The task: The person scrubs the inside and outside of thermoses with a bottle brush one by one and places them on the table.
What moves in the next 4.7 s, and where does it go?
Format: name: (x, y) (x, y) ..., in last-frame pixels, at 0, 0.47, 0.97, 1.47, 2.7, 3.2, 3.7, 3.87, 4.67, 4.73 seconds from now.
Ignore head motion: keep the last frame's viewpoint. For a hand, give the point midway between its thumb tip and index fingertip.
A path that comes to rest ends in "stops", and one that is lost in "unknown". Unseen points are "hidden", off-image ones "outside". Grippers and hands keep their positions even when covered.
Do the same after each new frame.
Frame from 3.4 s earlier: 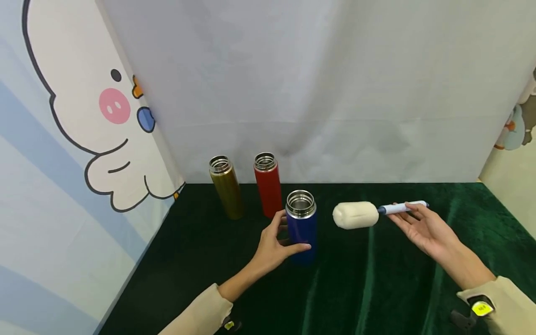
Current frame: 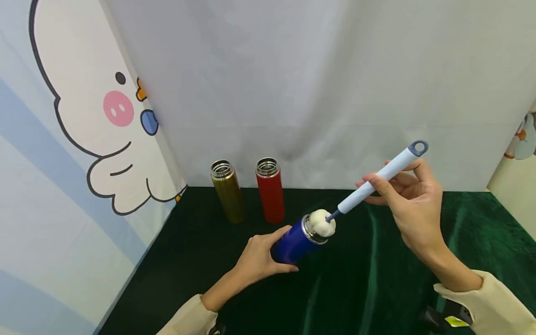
sponge bottle brush with light blue handle: (347, 205) (318, 224) (345, 204) (339, 206) (341, 208) (329, 215) (361, 198) (352, 196) (324, 220) (322, 222)
right hand: (368, 175) (319, 211) (371, 170) (358, 180) (363, 177) (341, 194) (385, 170) (374, 169) unknown

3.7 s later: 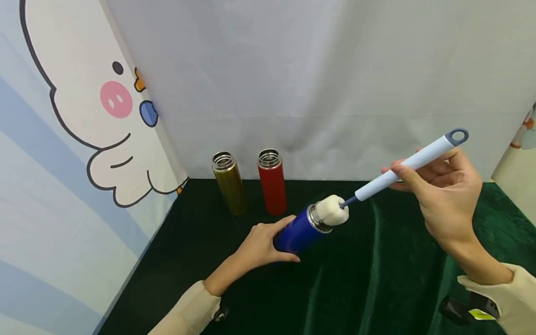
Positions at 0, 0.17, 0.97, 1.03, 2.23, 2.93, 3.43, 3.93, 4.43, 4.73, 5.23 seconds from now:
blue thermos: (300, 232) (298, 231) (300, 232) (299, 232) (297, 226) (305, 226) (307, 233) (302, 227) (297, 233) (308, 234) (295, 222)
sponge bottle brush with light blue handle: (366, 191) (356, 189) (328, 213) (326, 215) (413, 172) (398, 197) (383, 173) (396, 187) (385, 189) (381, 180) (400, 196)
right hand: (391, 162) (379, 161) unknown

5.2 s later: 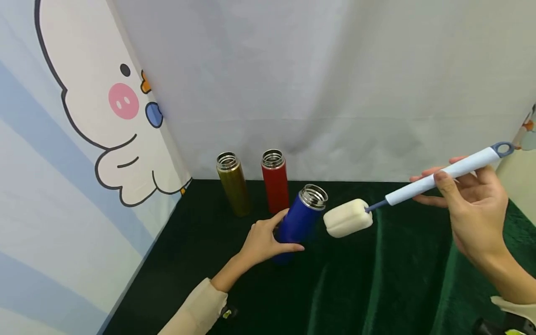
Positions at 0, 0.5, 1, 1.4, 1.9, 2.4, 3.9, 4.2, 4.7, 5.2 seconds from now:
blue thermos: (298, 221) (308, 235) (304, 221) (307, 222) (320, 242) (321, 244) (313, 231) (311, 224) (305, 221) (318, 240)
sponge bottle brush with light blue handle: (402, 195) (374, 188) (364, 227) (368, 246) (365, 192) (368, 205) (369, 229) (371, 243) (369, 248) (362, 200)
left hand: (292, 224) (303, 227) (299, 216) (302, 215) (310, 230) (310, 233) (303, 221) (299, 215) (297, 215) (307, 226)
right hand: (426, 169) (400, 180) (379, 206) (376, 212) (382, 190) (385, 203) (381, 216) (379, 222) (378, 226) (378, 202)

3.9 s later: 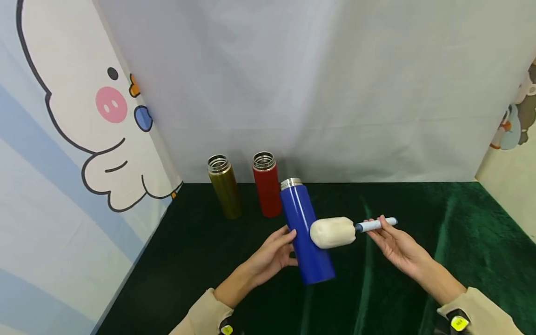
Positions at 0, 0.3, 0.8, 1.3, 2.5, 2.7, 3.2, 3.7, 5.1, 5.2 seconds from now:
blue thermos: (305, 232) (302, 225) (297, 222) (309, 241) (303, 238) (296, 223) (301, 226) (308, 234) (303, 224) (306, 220)
sponge bottle brush with light blue handle: (359, 228) (361, 242) (359, 247) (352, 200) (344, 216) (351, 240) (349, 233) (351, 212) (356, 232) (359, 240)
right hand: (370, 215) (368, 221) (368, 225) (368, 201) (356, 208) (356, 217) (355, 209) (359, 207) (360, 211) (360, 215)

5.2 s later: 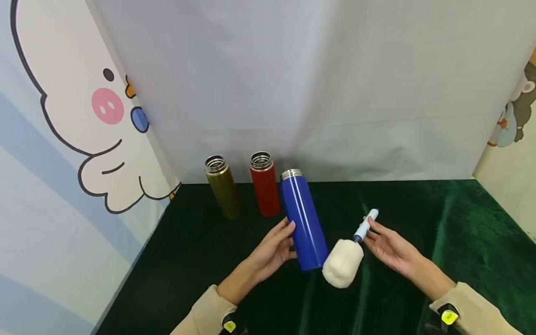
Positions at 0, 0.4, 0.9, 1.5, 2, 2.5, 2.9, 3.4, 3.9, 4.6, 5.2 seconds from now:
blue thermos: (304, 220) (313, 237) (303, 216) (315, 240) (299, 217) (310, 229) (304, 218) (306, 218) (310, 236) (305, 226) (305, 229)
sponge bottle brush with light blue handle: (357, 239) (355, 194) (356, 238) (354, 190) (357, 237) (351, 198) (358, 227) (359, 235) (349, 194) (352, 222) (353, 212)
left hand: (292, 215) (301, 223) (288, 210) (302, 226) (289, 212) (297, 223) (295, 217) (297, 216) (300, 230) (297, 219) (297, 220)
right hand: (358, 214) (362, 194) (357, 214) (362, 191) (358, 217) (359, 199) (360, 216) (358, 212) (359, 195) (357, 207) (360, 202)

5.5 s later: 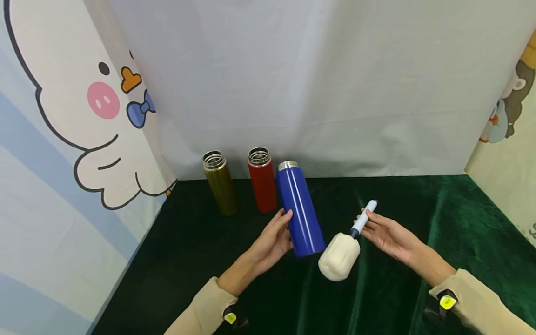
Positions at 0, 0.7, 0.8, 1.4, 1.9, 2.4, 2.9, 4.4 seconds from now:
blue thermos: (300, 209) (309, 221) (304, 220) (301, 212) (311, 234) (302, 220) (301, 211) (309, 206)
sponge bottle brush with light blue handle: (354, 234) (349, 193) (349, 205) (355, 222) (347, 187) (350, 207) (356, 227) (359, 216)
left hand: (289, 205) (298, 215) (296, 212) (293, 209) (303, 227) (296, 214) (293, 208) (298, 206)
right hand: (357, 208) (361, 190) (360, 196) (358, 200) (359, 187) (363, 201) (361, 205) (363, 193)

